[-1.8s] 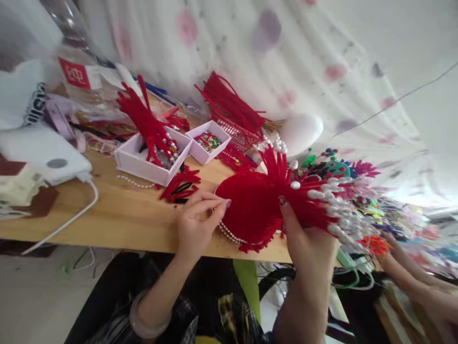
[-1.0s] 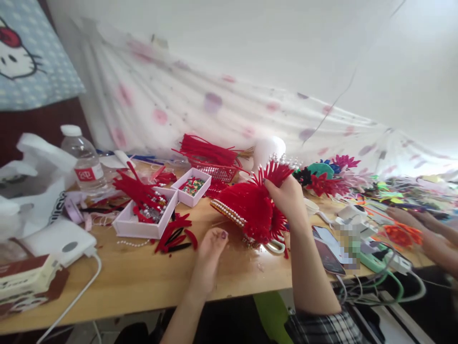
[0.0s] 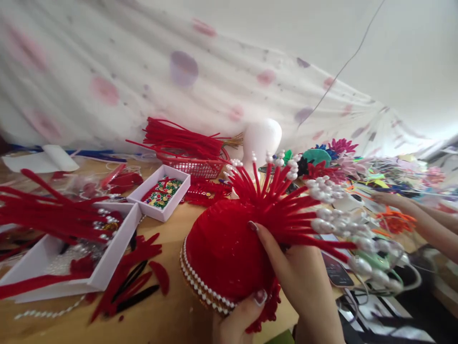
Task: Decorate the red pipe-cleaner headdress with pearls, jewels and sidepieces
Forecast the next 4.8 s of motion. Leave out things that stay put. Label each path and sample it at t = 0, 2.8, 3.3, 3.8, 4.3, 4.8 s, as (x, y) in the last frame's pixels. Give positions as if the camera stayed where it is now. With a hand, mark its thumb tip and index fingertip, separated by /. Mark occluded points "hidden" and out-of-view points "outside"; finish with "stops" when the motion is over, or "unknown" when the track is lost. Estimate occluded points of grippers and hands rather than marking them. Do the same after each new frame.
red pipe-cleaner headdress with pearls: (243, 244) (239, 253) (235, 273) (231, 295) (231, 292) (232, 288)
right hand: (257, 227)/(260, 224) (259, 239)/(256, 236) unknown

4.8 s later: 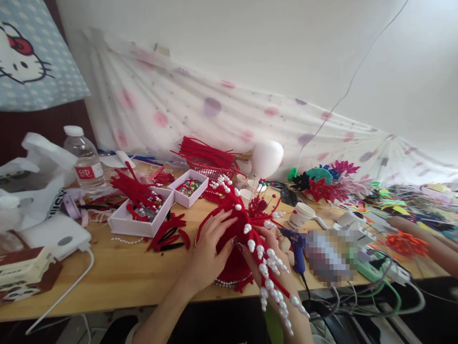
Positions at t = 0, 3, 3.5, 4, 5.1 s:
red pipe-cleaner headdress with pearls: (233, 239) (232, 212) (232, 211) (236, 214) (226, 215)
right hand: (247, 247)/(250, 226) (233, 225)/(236, 206) (232, 229)/(237, 226) (241, 237)/(239, 229) (241, 222)/(242, 221)

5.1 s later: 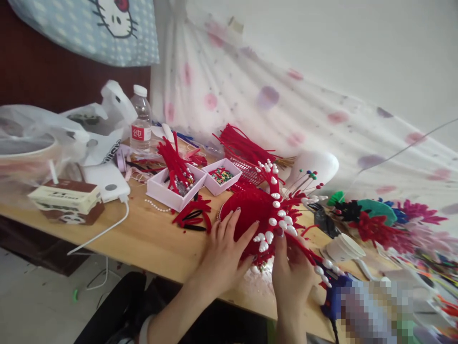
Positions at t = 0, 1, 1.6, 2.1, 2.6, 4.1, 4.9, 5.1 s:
red pipe-cleaner headdress with pearls: (259, 218) (255, 216) (255, 217) (261, 218) (270, 221) (291, 226) (274, 223) (279, 222)
left hand: (247, 253)/(258, 223) (250, 247)/(256, 218) (250, 248)/(258, 220) (238, 250)/(252, 226) (241, 258)/(250, 234) unknown
right hand: (278, 232)/(275, 230) (271, 239)/(282, 231) (267, 251)/(267, 238) (267, 253)/(275, 240) (269, 266)/(269, 251) (277, 245)/(275, 233) (279, 261)/(274, 243) (288, 263)/(286, 250)

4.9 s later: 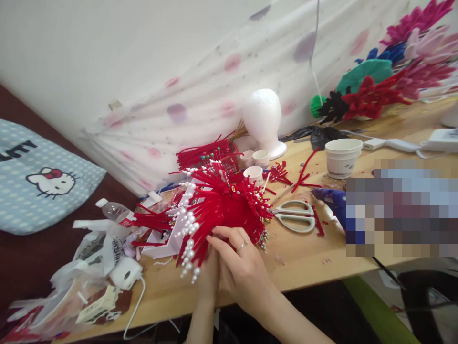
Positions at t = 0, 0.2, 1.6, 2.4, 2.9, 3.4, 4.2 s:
left hand: (214, 237)/(215, 235) (215, 226)/(215, 224) (212, 221)/(210, 224) (207, 222)/(213, 228) (206, 225)/(212, 228) (209, 228)/(209, 228) (203, 227)/(208, 220)
right hand: (225, 248)/(207, 238) (233, 243)/(217, 237) (235, 242)/(222, 234) (230, 248)/(220, 238) (234, 249)/(220, 243) (230, 248)/(215, 228) (263, 235)/(257, 220)

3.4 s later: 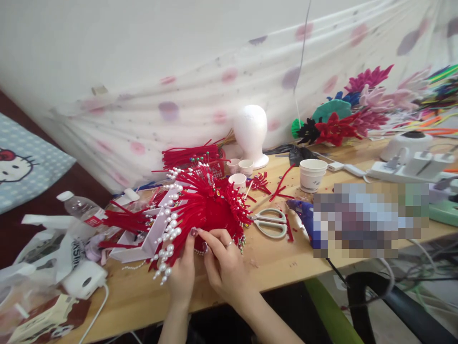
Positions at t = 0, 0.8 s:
left hand: (191, 229)/(190, 230) (186, 228)/(191, 221)
right hand: (210, 250)/(198, 230) (242, 238)/(238, 224)

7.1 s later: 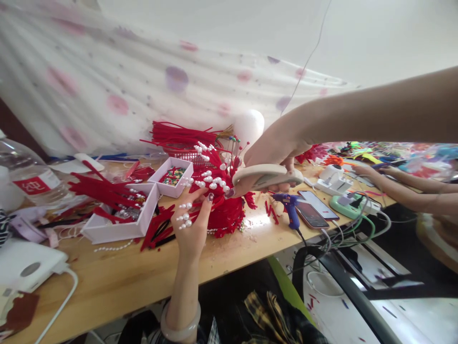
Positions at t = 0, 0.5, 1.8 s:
red pipe-cleaner headdress with pearls: (220, 201) (219, 199) (229, 198)
white-handled scissors: hidden (265, 190) (270, 208)
left hand: (208, 197)/(206, 188) (208, 197)/(206, 191) (217, 198)/(214, 193)

